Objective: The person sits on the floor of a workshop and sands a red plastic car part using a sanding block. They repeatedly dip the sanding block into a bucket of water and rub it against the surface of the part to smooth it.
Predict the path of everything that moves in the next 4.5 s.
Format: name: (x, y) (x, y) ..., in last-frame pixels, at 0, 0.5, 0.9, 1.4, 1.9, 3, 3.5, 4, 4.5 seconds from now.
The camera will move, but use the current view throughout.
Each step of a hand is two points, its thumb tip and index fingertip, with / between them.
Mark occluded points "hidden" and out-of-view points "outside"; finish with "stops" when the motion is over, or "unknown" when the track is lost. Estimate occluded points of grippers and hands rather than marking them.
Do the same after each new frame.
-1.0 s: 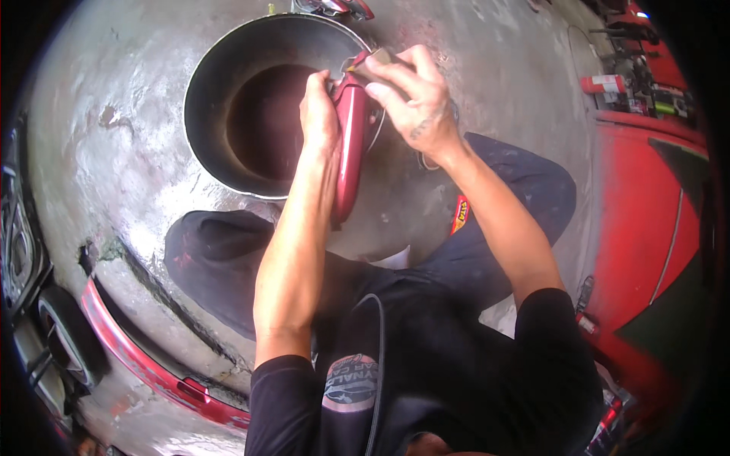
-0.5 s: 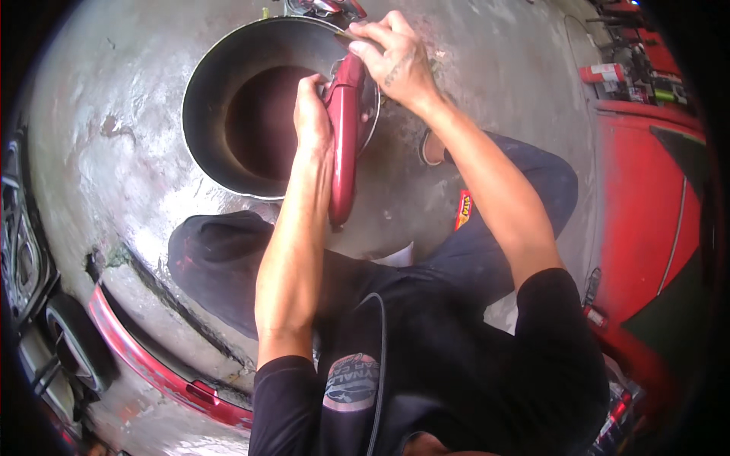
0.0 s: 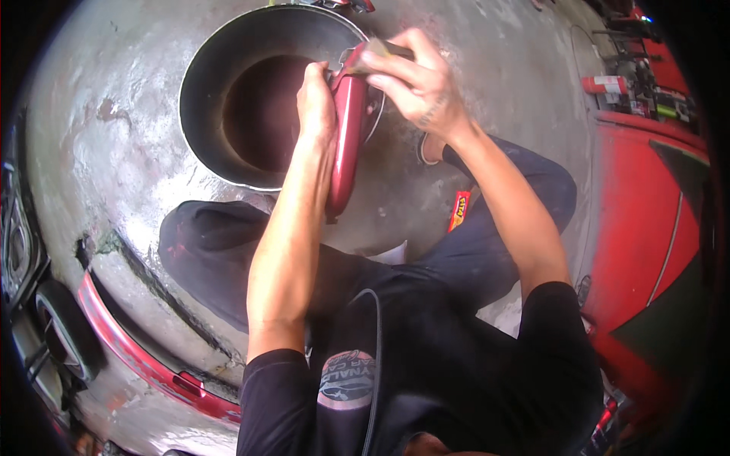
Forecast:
red car door handle: (348, 131) (348, 135) (352, 134) (347, 129) (334, 121) (266, 117) (272, 100) (280, 77) (357, 123)
sanding block with sandpaper: (381, 54) (361, 45) (375, 52) (368, 28) (406, 20) (475, 65) (469, 51) (434, 67) (435, 82)
left hand: (320, 61)/(340, 70) (321, 62)/(341, 68) (319, 62)/(340, 70) (317, 62)/(337, 71) (310, 61)/(338, 67) (254, 55)/(273, 56) (277, 106)/(268, 103) (281, 8)/(305, 23) (327, 55)/(349, 62)
right hand: (364, 77)/(356, 58) (354, 69)/(344, 49) (364, 72)/(360, 53) (362, 38)/(362, 19) (396, 23)/(398, 12) (466, 64)/(462, 44) (473, 57)/(465, 49) (436, 81)/(417, 34) (437, 95)/(412, 23)

